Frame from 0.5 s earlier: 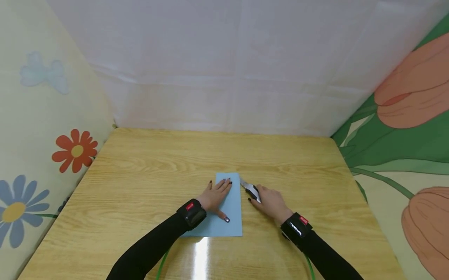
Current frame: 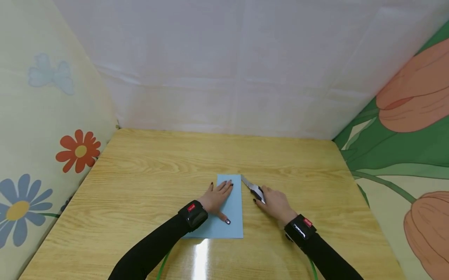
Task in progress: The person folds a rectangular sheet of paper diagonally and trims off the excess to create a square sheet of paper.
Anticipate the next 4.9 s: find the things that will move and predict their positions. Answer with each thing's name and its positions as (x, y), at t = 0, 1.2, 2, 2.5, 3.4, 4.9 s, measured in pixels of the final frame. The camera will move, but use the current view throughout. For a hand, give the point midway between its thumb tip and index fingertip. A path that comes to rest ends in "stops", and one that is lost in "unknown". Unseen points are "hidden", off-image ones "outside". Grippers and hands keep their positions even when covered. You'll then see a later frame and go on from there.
silver and black utility knife: (256, 192) (306, 193) (310, 200) stops
large light blue paper sheet: (210, 224) (210, 224) (210, 224) (210, 224) (213, 224) (223, 217)
narrow light blue paper strip: (232, 205) (232, 205) (232, 205) (232, 205) (227, 204) (273, 201)
left hand: (224, 205) (225, 205) (225, 204) (209, 204) (204, 225) (204, 224)
right hand: (253, 199) (304, 199) (269, 189) (224, 216) (225, 220) (271, 213)

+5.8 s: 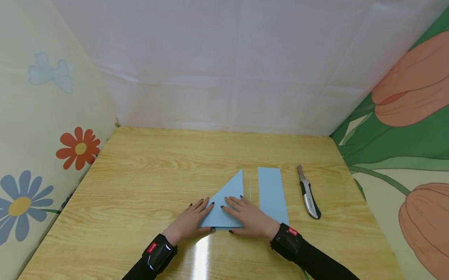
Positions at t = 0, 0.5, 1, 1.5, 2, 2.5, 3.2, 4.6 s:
large light blue paper sheet: (224, 205) (223, 204) (220, 198) (217, 186) (223, 198) stops
left hand: (205, 218) (199, 211) (186, 200) (188, 197) (194, 221) (189, 213) (187, 212) unknown
right hand: (220, 220) (221, 213) (224, 201) (231, 203) (237, 216) (235, 220) (208, 220) (230, 184)

